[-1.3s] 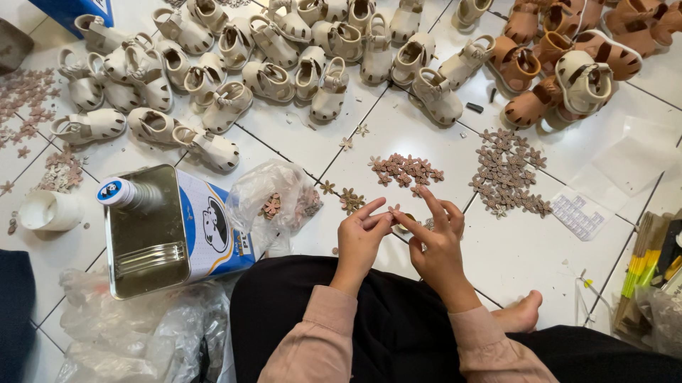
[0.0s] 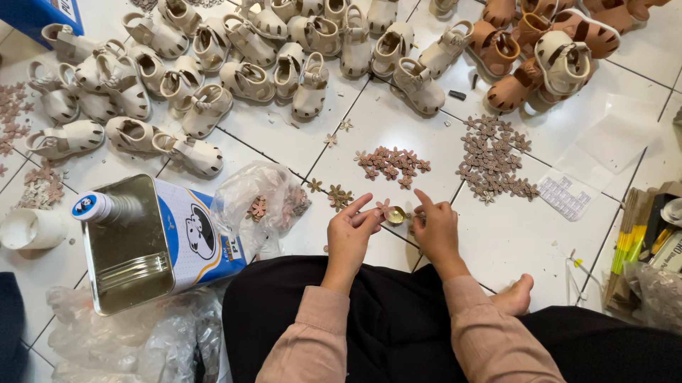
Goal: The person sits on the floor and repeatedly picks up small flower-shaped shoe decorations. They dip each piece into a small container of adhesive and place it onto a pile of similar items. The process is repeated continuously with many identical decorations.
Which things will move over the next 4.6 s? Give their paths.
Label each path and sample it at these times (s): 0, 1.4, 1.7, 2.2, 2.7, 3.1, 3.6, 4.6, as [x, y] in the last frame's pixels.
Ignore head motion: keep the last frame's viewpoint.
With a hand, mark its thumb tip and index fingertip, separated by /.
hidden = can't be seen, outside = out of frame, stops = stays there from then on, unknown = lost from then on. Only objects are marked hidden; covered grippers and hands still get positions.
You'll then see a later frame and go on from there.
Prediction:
pink flower decoration: [384, 206] [387, 219] [381, 219] [378, 225] [383, 225] [385, 229] [370, 200] [370, 200]
small beige flower piece: [418, 216] [385, 227] [378, 228] [373, 235] [378, 234] [379, 237] hidden hidden
left hand: [376, 212]/[370, 195] [376, 229]/[370, 209] [370, 230]/[367, 211] [371, 235]/[359, 212] [377, 236]/[359, 208] [359, 226]/[359, 206] [315, 213]/[311, 208] [322, 226]/[318, 226]
right hand: [414, 218]/[414, 188] [385, 234]/[393, 211] [393, 239]/[388, 215] [424, 232]/[419, 212] [414, 230]/[410, 207] [391, 229]/[390, 208] [426, 214]/[434, 200] [389, 240]/[389, 228]

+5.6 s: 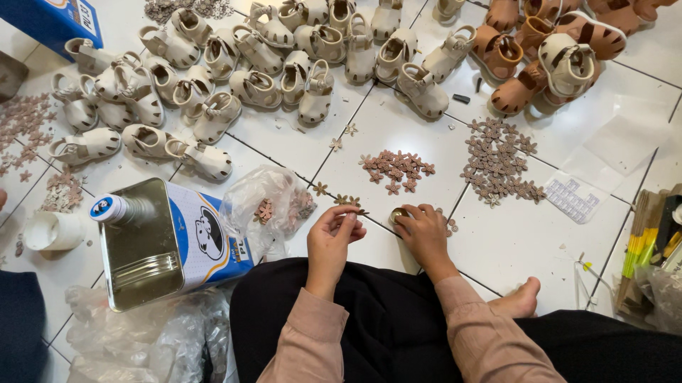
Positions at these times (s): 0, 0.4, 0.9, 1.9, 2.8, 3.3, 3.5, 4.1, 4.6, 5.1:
pink flower decoration: [359, 213] [363, 210] [375, 208] [373, 208] [370, 209] [373, 211] [373, 214] stops
left hand: [352, 215]/[358, 211] [357, 214]/[353, 203] [367, 212]/[367, 198] [365, 213]/[362, 198] [365, 214]/[361, 199] [365, 215]/[362, 199] [367, 218]/[364, 201] stops
right hand: [392, 224]/[395, 214] [395, 221]/[393, 208] [406, 221]/[397, 203] [391, 227]/[378, 206] [388, 230]/[369, 213] [396, 233]/[378, 214] [389, 236]/[372, 216] [392, 237]/[370, 218] [399, 235]/[378, 217] [395, 237]/[370, 220]

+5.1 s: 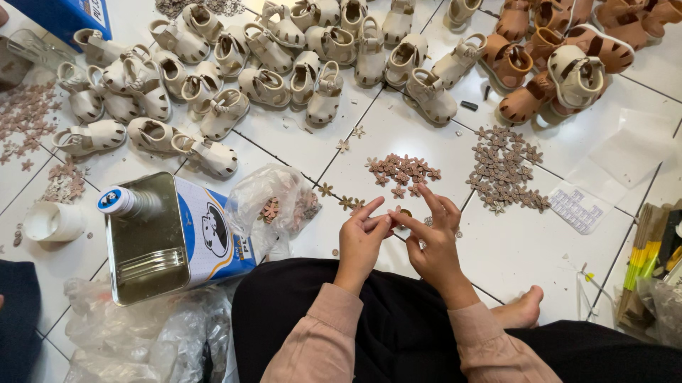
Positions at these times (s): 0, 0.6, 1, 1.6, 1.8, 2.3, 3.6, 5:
pink flower decoration: [394, 214] [394, 214] [395, 216] [397, 220] [400, 220] [403, 227] [404, 229] hidden
small beige flower piece: hidden hidden hidden [437, 228] [444, 227] [409, 227] [406, 229] hidden
left hand: [388, 217]/[384, 198] [385, 215]/[381, 197] [388, 218]/[383, 198] [391, 221]/[386, 203] [392, 223]/[387, 204] [400, 229]/[392, 205] [401, 228]/[386, 202] [362, 205]/[359, 199]
right hand: [417, 235]/[392, 216] [438, 220]/[430, 201] [433, 226]/[433, 203] [435, 231]/[435, 209] [440, 227]/[444, 205] [415, 230]/[426, 204] [417, 230]/[419, 208] [414, 237]/[403, 223]

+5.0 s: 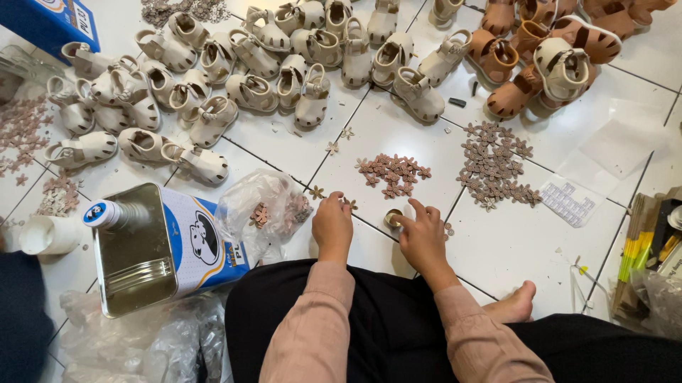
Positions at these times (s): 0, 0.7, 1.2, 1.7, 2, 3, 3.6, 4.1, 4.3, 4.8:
pink flower decoration: [343, 201] [355, 233] [383, 218] [381, 218] [382, 217] [377, 213] [376, 214] [374, 212] [374, 212] [378, 216]
left hand: [349, 201]/[345, 195] [350, 233]/[346, 222] [377, 217]/[381, 208] [374, 219]/[367, 202] [374, 218]/[365, 201] [369, 218]/[360, 200] [371, 219]/[364, 201] stops
right hand: [403, 228]/[391, 216] [393, 224]/[395, 208] [419, 220]/[412, 199] [414, 226]/[403, 205] [397, 234]/[384, 214] [405, 236]/[380, 218] [403, 236]/[375, 218] [399, 237]/[372, 215] [398, 239]/[376, 217] [434, 218]/[433, 194]

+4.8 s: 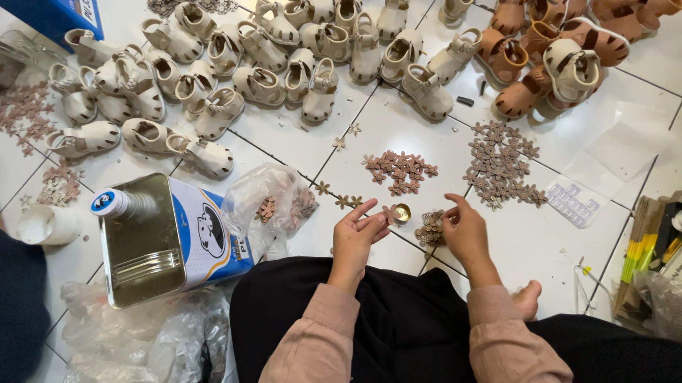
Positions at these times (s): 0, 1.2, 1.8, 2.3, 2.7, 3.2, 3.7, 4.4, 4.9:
pink flower decoration: [342, 201] [342, 201] [342, 201] [342, 201] [342, 201] [342, 201] [342, 197] [364, 201] [373, 211]
small beige flower piece: [444, 218] [406, 213] [399, 211] [390, 215] [391, 218] [399, 213] hidden hidden hidden
left hand: [382, 217]/[376, 200] [386, 219]/[381, 202] [390, 218]/[385, 202] [386, 215]/[378, 198] [379, 212]/[376, 199] [399, 218]/[368, 193] [354, 204]/[346, 190] [360, 199]/[363, 198] [364, 214]/[367, 211]
right hand: [443, 217]/[443, 194] [414, 217]/[424, 194] [400, 221]/[407, 202] [445, 216]/[447, 194] [434, 215]/[430, 199] [408, 207]/[413, 189] [446, 212]/[452, 196] [412, 219]/[405, 205] [399, 213]/[398, 201]

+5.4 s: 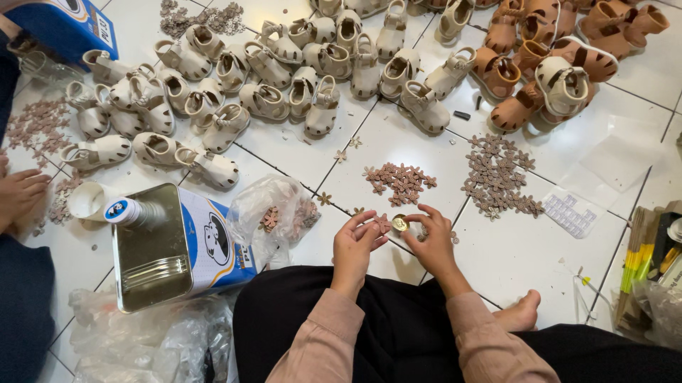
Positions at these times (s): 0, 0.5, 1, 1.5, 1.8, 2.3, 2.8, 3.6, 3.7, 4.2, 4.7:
small beige flower piece: hidden hidden hidden hidden hidden hidden hidden [421, 228] [416, 224] [393, 228] [391, 224]
right hand: [402, 232]/[404, 217] [417, 239]/[408, 217] [399, 246]/[388, 218] [413, 240]/[395, 216] [408, 244]/[383, 220] [408, 244]/[380, 221] [424, 231]/[421, 213] [419, 232]/[423, 204] [419, 226]/[429, 199] [397, 233]/[408, 216] [410, 241]/[403, 219]

